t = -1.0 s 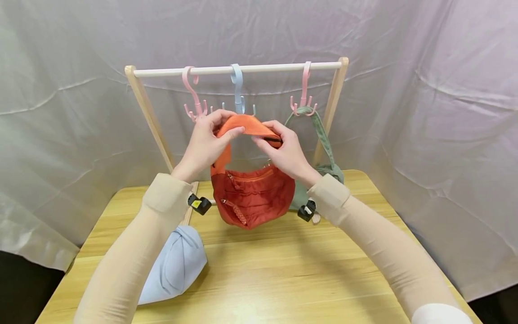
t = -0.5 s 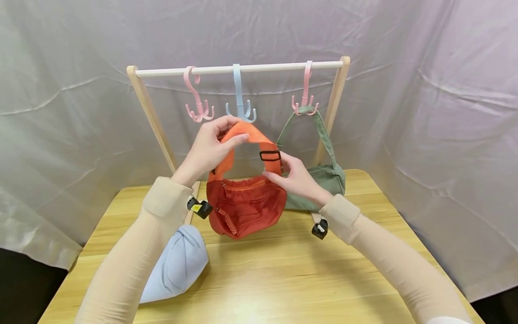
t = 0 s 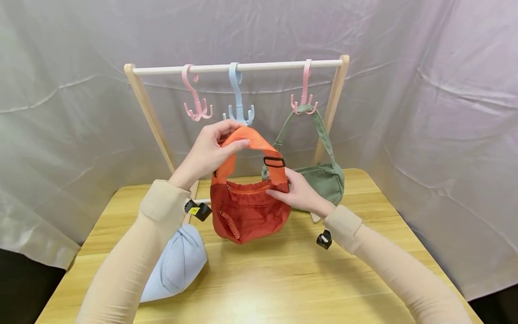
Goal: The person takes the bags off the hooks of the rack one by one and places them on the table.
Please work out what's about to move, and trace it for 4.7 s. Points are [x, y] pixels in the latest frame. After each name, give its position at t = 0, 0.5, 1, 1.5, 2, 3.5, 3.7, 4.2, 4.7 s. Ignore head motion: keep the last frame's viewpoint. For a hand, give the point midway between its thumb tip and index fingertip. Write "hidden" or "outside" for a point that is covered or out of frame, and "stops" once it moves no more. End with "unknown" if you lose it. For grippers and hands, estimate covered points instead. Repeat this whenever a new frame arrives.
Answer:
red waist bag with orange strap: [249, 207] [251, 207] [253, 205] [256, 203] [254, 203] [258, 203] [258, 204] [257, 214] [256, 233]
left hand: [251, 138] [252, 142] [253, 174] [247, 193] [224, 187] [230, 208] [229, 207] [227, 214] [227, 227]
right hand: [269, 185] [277, 182] [287, 176] [288, 173] [287, 173] [296, 177] [296, 178] [295, 189] [287, 199]

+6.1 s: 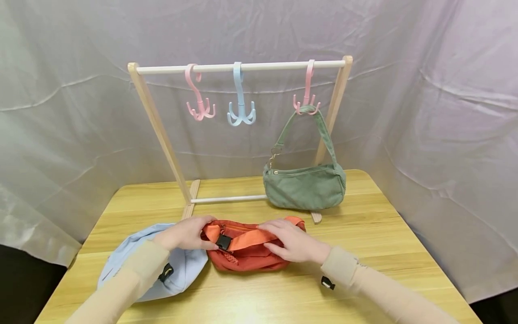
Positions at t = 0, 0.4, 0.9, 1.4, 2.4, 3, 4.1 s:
left hand: [220, 234] [215, 242] [208, 245] [204, 245] [209, 237] [222, 224] [262, 164]
right hand: [262, 236] [256, 254] [254, 256] [250, 256] [248, 257] [246, 259] [284, 192]

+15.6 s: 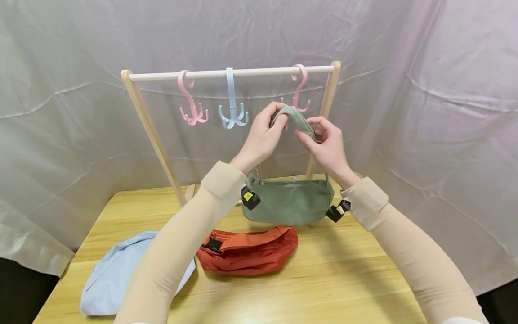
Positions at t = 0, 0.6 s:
right hand: [301, 130] [304, 169]

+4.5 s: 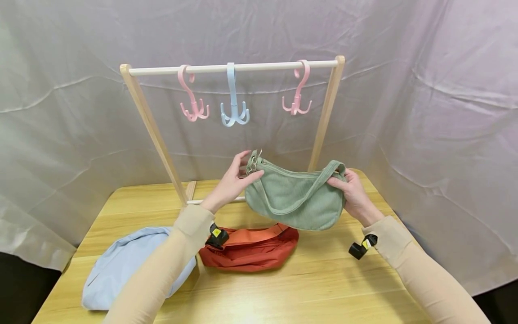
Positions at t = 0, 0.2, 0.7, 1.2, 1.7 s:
green shoulder bag: [295, 197] [295, 199] [298, 203] [301, 207] [315, 209]
left hand: [257, 161] [259, 163] [267, 170] [270, 176] [283, 183]
right hand: [328, 176] [327, 176] [328, 176] [330, 177] [339, 178]

